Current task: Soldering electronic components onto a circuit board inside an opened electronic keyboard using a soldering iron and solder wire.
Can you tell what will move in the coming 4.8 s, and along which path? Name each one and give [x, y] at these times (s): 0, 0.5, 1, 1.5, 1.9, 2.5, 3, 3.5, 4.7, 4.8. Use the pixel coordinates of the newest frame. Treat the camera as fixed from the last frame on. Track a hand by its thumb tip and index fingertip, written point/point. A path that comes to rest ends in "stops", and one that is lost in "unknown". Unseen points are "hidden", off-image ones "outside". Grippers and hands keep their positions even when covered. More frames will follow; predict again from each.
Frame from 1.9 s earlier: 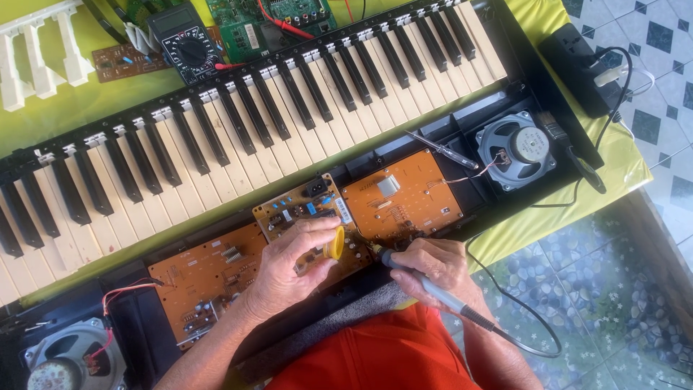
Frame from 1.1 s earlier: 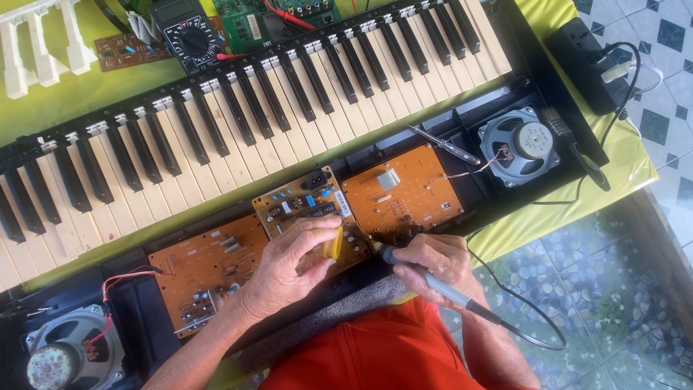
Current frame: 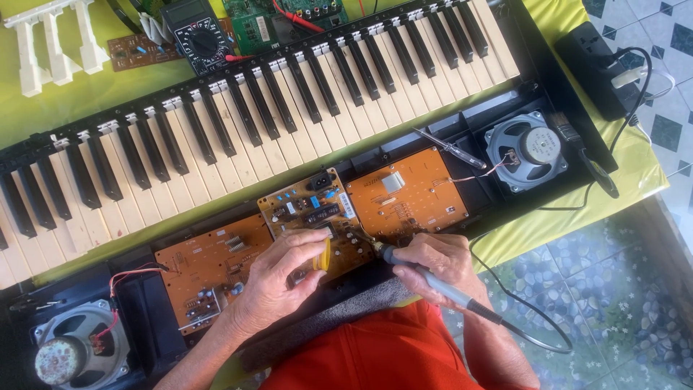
grey soldering iron: [436, 284] [424, 297] [411, 301] [410, 304] [414, 302] [413, 302] [410, 301] [412, 301] [437, 290] [442, 286]
yellow solder wire spool: [321, 256] [319, 258] [319, 262] [320, 266] [321, 269] [322, 269] [321, 267] [317, 267] [303, 271] [303, 270]
left hand: [326, 268]/[324, 246] [326, 271]/[323, 248] [324, 271]/[322, 251] [324, 271]/[325, 254] [324, 272]/[325, 256] [325, 273]/[324, 259] [322, 275]/[320, 261] [321, 278]/[316, 259] [313, 284]/[294, 263] [311, 284]/[295, 262]
right hand: [396, 271]/[394, 256] [383, 282]/[387, 269] [369, 284]/[374, 269] [368, 285]/[377, 273] [375, 285]/[380, 270] [372, 286]/[377, 271] [369, 287]/[375, 271] [371, 289]/[377, 272] [393, 278]/[394, 264] [400, 273]/[401, 259]

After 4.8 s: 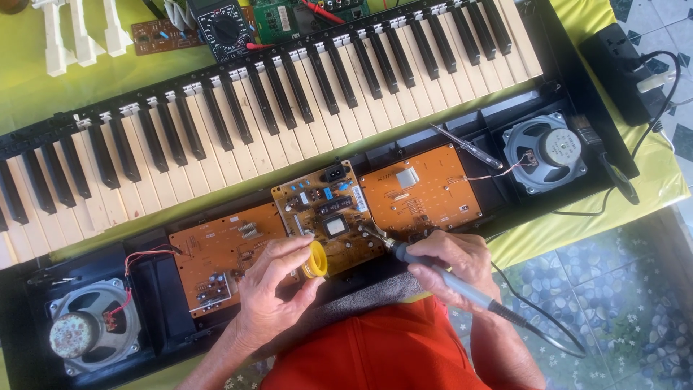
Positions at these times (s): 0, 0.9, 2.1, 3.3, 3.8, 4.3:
grey soldering iron: [454, 283] [444, 260] [425, 254] [418, 252] [414, 250] [423, 214]
yellow solder wire spool: [314, 260] [317, 225] [319, 221] [311, 222] [307, 221] [303, 222]
left hand: [322, 274]/[307, 251] [321, 239]/[318, 214] [320, 234]/[320, 210] [315, 236]/[311, 212] [312, 237]/[309, 212] [311, 238]/[301, 211]
right hand: [412, 267]/[413, 254] [405, 240]/[426, 233] [386, 235]/[400, 230] [377, 235]/[389, 230] [373, 235]/[381, 229] [383, 216]/[384, 214]

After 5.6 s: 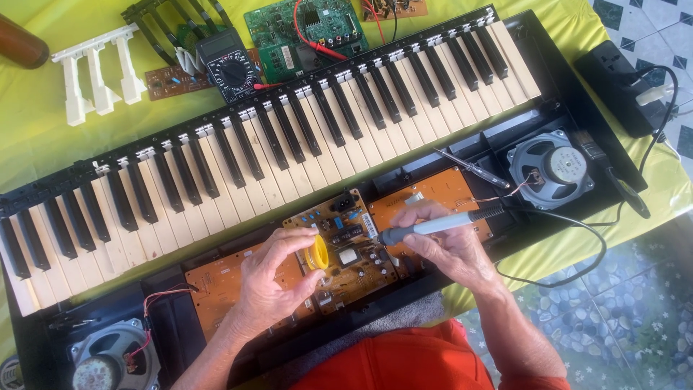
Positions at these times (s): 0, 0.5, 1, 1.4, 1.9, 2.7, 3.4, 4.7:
grey soldering iron: [433, 225] [435, 229] [430, 228] [424, 230] [371, 249] [411, 224] [402, 246] [365, 242]
left hand: [326, 271]/[313, 242] [326, 272]/[312, 243] [325, 271]/[312, 244] [326, 271]/[315, 245] [329, 270]/[319, 243] [326, 271]/[315, 243] [327, 272]/[315, 245] [319, 257]/[306, 236]
right hand: [409, 237]/[401, 223] [410, 241]/[404, 229] [403, 238]/[399, 226] [398, 241]/[393, 229] [347, 260]/[352, 250] [385, 236]/[383, 225] [374, 255]/[375, 243] [320, 260]/[343, 247]

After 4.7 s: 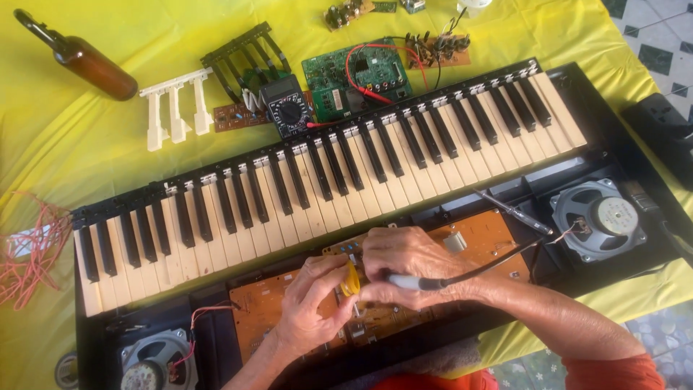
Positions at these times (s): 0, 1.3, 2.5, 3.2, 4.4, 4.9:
grey soldering iron: [405, 282] [452, 216] [414, 222] [408, 220] [386, 230] [385, 238]
yellow solder wire spool: [349, 280] [339, 276] [333, 264] [335, 261] [339, 260] [333, 261]
left hand: [358, 291]/[347, 270] [348, 288]/[332, 267] [341, 277]/[326, 258] [343, 275]/[330, 255] [346, 273]/[336, 251] [338, 272]/[330, 250]
right hand: [361, 295]/[382, 283] [401, 227]/[391, 229] [386, 232]/[385, 224] [378, 232]/[383, 223] [362, 237]/[372, 231] [358, 243]/[366, 237]

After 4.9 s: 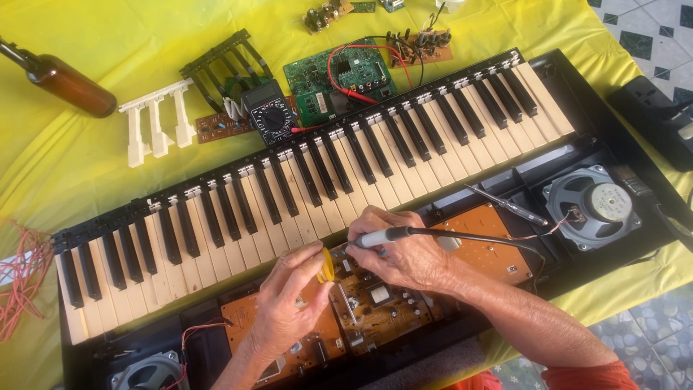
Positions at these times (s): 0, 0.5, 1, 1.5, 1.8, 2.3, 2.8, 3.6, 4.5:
grey soldering iron: [376, 238] [376, 236] [374, 236] [371, 245] [372, 249] [373, 250] [387, 225] [380, 228] [382, 228]

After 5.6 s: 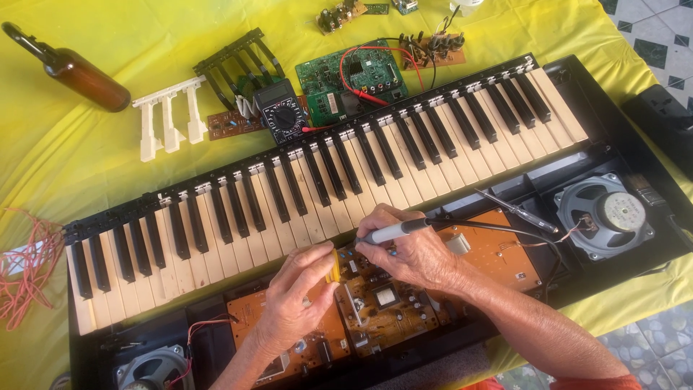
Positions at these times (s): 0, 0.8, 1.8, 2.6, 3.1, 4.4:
grey soldering iron: [388, 233] [394, 227] [392, 228] [392, 231] [419, 220] [408, 241]
left hand: [337, 277]/[333, 256] [338, 276]/[331, 252] [336, 275]/[326, 252] [342, 286]/[335, 262] [337, 283]/[328, 259] [351, 287]/[339, 259]
right hand: [359, 244]/[365, 236] [365, 240]/[369, 233] [365, 242]/[369, 233] [363, 243]/[368, 235] [389, 232]/[390, 230] [379, 257]/[385, 250]

